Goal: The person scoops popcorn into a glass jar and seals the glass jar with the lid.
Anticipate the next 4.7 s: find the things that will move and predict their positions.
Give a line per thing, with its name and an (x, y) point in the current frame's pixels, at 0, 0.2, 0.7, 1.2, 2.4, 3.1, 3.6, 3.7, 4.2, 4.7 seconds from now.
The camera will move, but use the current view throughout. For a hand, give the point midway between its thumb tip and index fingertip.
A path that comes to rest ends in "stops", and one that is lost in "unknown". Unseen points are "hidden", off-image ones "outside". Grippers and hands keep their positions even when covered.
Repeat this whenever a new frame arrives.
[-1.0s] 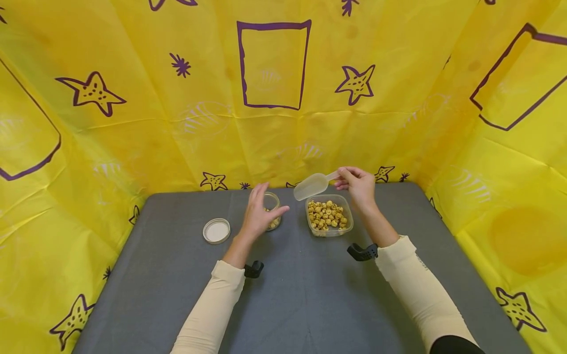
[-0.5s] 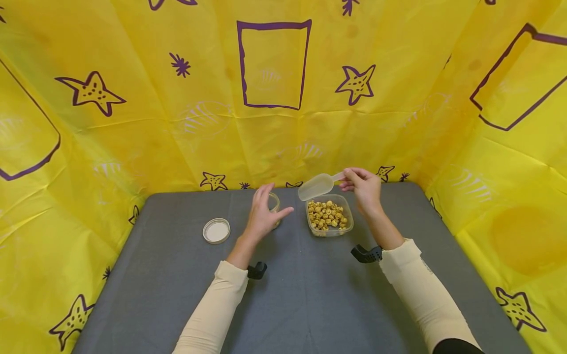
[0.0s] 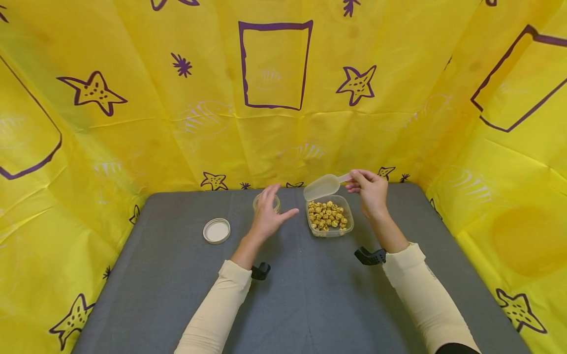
translucent plastic scoop: (325, 186) (327, 187) (333, 188) (336, 191) (343, 197) (349, 202) (350, 202) (350, 202) (342, 210) (336, 216)
left hand: (286, 198) (288, 200) (294, 204) (299, 208) (304, 215) (308, 220) stops
right hand: (349, 170) (351, 171) (357, 174) (361, 177) (366, 184) (366, 188) (363, 187) (362, 187) (355, 196) (350, 206)

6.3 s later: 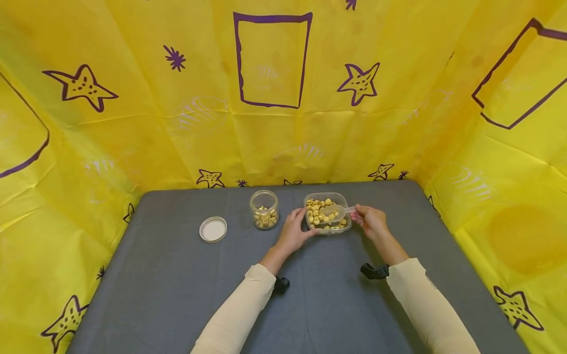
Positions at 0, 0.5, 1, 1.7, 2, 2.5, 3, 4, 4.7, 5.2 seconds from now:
translucent plastic scoop: (336, 212) (336, 212) (339, 209) (343, 209) (345, 209) (345, 207) (346, 205) (345, 200) (341, 196) (335, 193)
right hand: (353, 207) (353, 206) (359, 205) (365, 204) (365, 203) (366, 202) (367, 199) (367, 193) (364, 188) (357, 185)

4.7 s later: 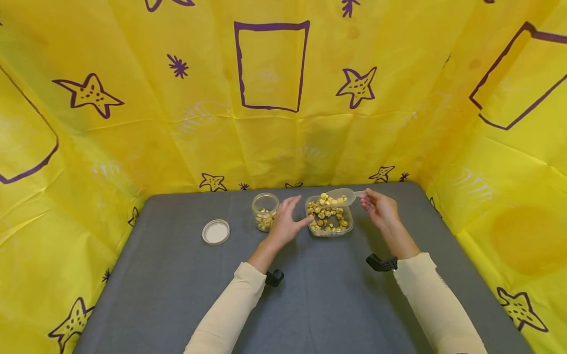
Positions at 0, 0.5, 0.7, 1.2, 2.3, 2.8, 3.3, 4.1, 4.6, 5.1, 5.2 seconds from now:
translucent plastic scoop: (341, 198) (335, 195) (333, 194) (325, 192) (308, 190) (300, 187) (293, 189) (288, 191) (279, 191) stops
right hand: (364, 189) (357, 187) (355, 185) (348, 183) (331, 179) (323, 177) (315, 178) (306, 175) (287, 169) (291, 170) (293, 170)

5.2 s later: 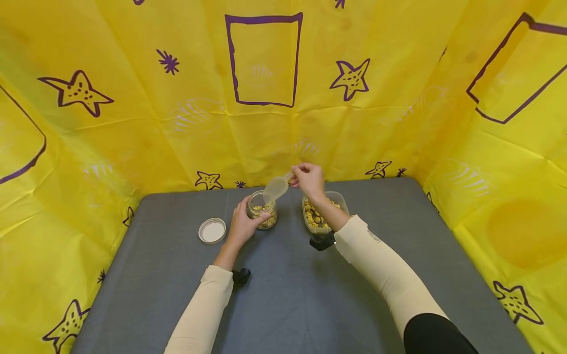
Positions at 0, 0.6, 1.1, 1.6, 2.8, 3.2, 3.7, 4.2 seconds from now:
translucent plastic scoop: (277, 188) (281, 188) (282, 188) (285, 188) (295, 184) (302, 182) (309, 182) (316, 181)
right hand: (289, 167) (294, 168) (297, 169) (302, 170) (316, 165) (324, 164) (333, 163) (340, 165)

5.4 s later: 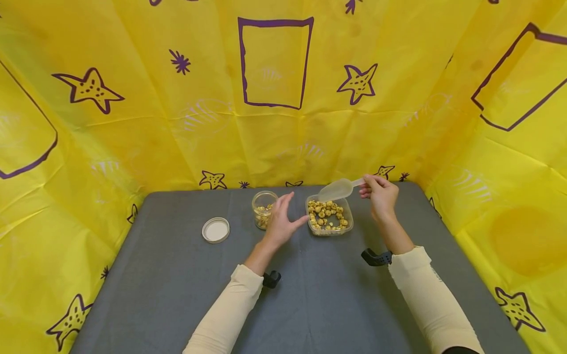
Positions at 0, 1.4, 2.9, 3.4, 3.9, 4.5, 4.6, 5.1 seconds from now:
translucent plastic scoop: (338, 189) (347, 195) (335, 205) stops
left hand: (298, 205) (307, 218) unknown
right hand: (363, 175) (366, 181) (354, 198) (350, 202) (349, 205) (347, 203) (346, 203) (353, 202)

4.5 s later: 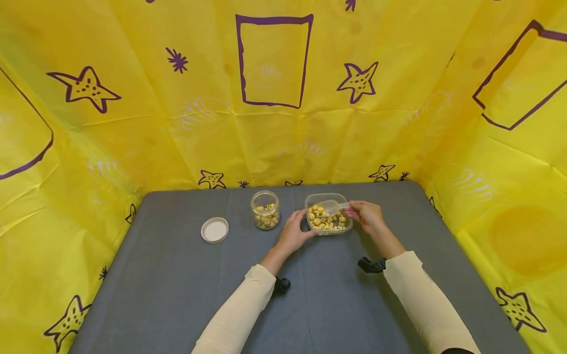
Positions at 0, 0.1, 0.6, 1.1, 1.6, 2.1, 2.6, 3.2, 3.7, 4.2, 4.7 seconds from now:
translucent plastic scoop: (331, 206) (331, 206) (335, 205) (333, 206) (333, 206) (337, 206) (341, 203) (342, 200) (343, 197) (342, 193) (340, 189)
right hand: (347, 203) (346, 203) (353, 202) (350, 204) (349, 204) (355, 205) (360, 200) (362, 195) (364, 193) (363, 187) (363, 184)

